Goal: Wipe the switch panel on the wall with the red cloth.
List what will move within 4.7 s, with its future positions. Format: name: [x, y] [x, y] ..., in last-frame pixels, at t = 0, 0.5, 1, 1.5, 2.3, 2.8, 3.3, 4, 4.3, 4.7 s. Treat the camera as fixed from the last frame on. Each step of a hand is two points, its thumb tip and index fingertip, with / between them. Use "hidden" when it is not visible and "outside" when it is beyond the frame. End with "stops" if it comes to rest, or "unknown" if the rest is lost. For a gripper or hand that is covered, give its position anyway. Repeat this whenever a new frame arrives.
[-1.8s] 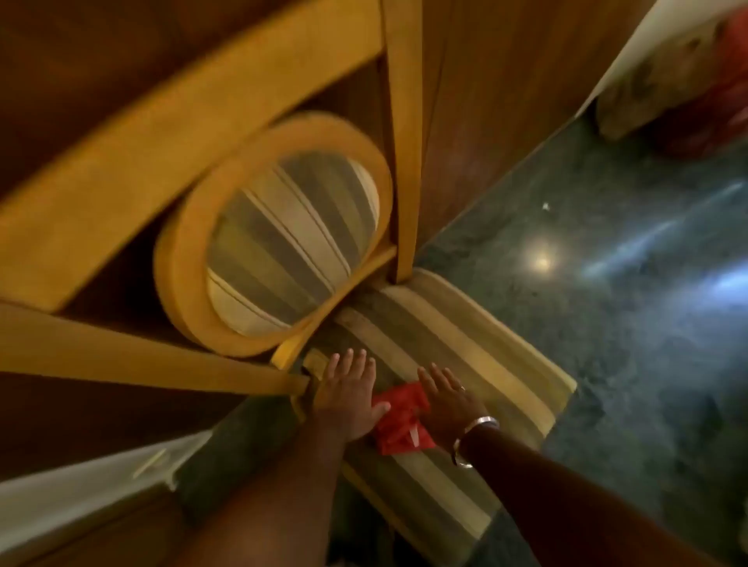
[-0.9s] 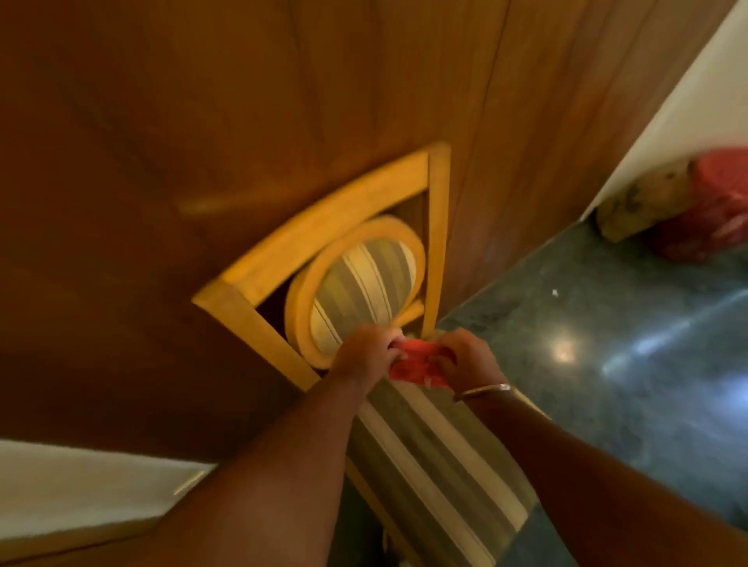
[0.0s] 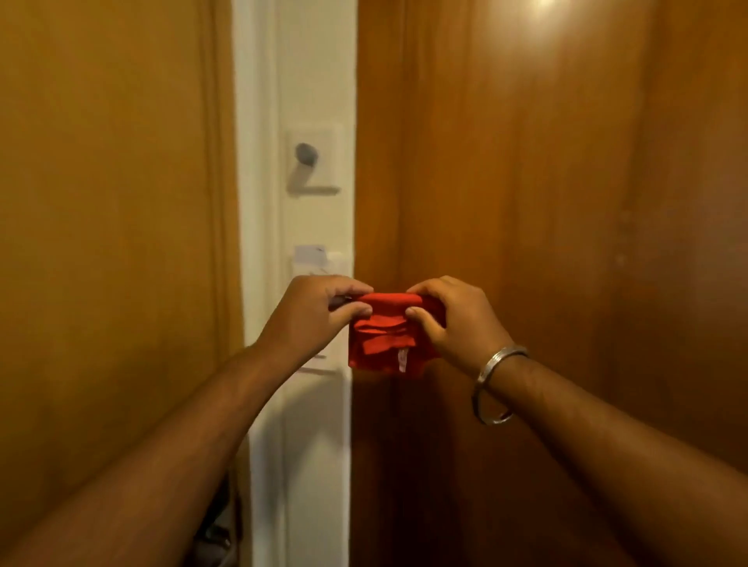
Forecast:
red cloth: [392, 333] [311, 300] [311, 311] [298, 290] [297, 292] [298, 295] [307, 299] [304, 303] [298, 295] [297, 282]
left hand: [369, 310]/[373, 292] [293, 273]/[289, 257] [288, 304]/[283, 269] [297, 306]/[285, 271] [297, 303]/[286, 272] [292, 304]/[286, 271] [293, 305]/[286, 271] stops
right hand: [409, 310]/[407, 298] [326, 275]/[324, 259] [334, 311]/[315, 288] [321, 300]/[310, 272] [319, 293]/[306, 283] [312, 291]/[306, 289] [332, 307]/[310, 292] [323, 309]/[309, 291] [308, 303]/[299, 285] [292, 299]/[302, 285]

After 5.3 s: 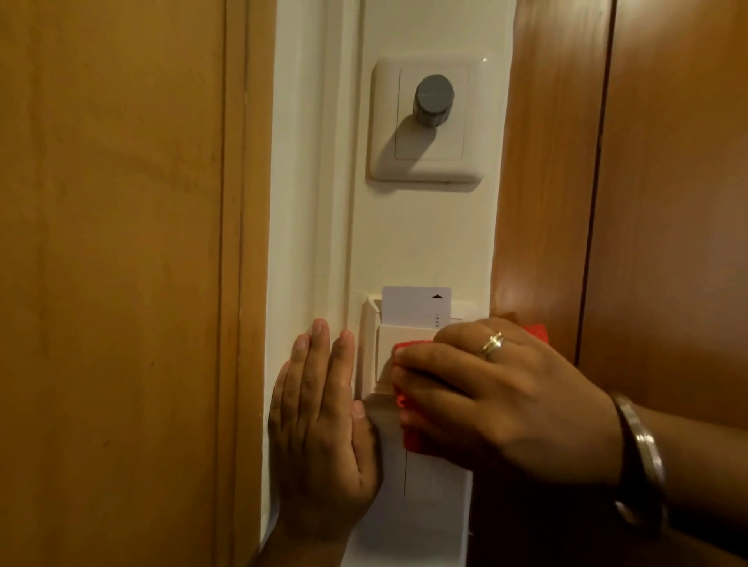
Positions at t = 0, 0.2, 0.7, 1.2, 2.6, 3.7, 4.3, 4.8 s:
red cloth: [432, 397] [430, 414] [417, 419] [456, 430] [468, 431] [474, 447] [487, 421] [501, 427]
right hand: [404, 401]/[401, 369] [400, 412]/[397, 383] [381, 411]/[382, 383] [431, 406]/[423, 375] [422, 393]/[418, 364] [424, 416]/[414, 391] [451, 377]/[439, 348] [471, 384]/[459, 348]

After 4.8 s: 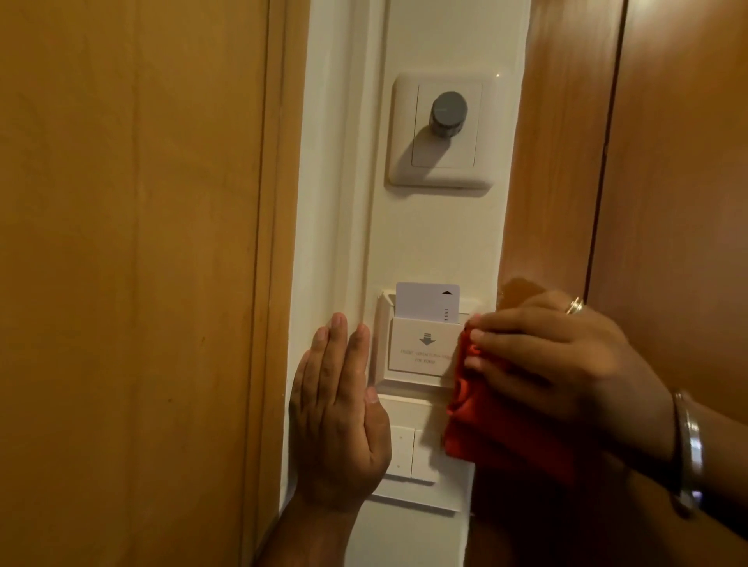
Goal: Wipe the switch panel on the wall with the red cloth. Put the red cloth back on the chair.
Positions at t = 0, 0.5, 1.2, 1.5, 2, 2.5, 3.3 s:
red cloth: [503, 409] [534, 461] [594, 500] outside outside hidden hidden
left hand: [371, 382]/[361, 325] [371, 381]/[362, 323] [547, 387]/[558, 391] outside outside outside unknown
right hand: [477, 371]/[467, 338] [479, 424]/[467, 383] [679, 537]/[585, 355] outside outside unknown

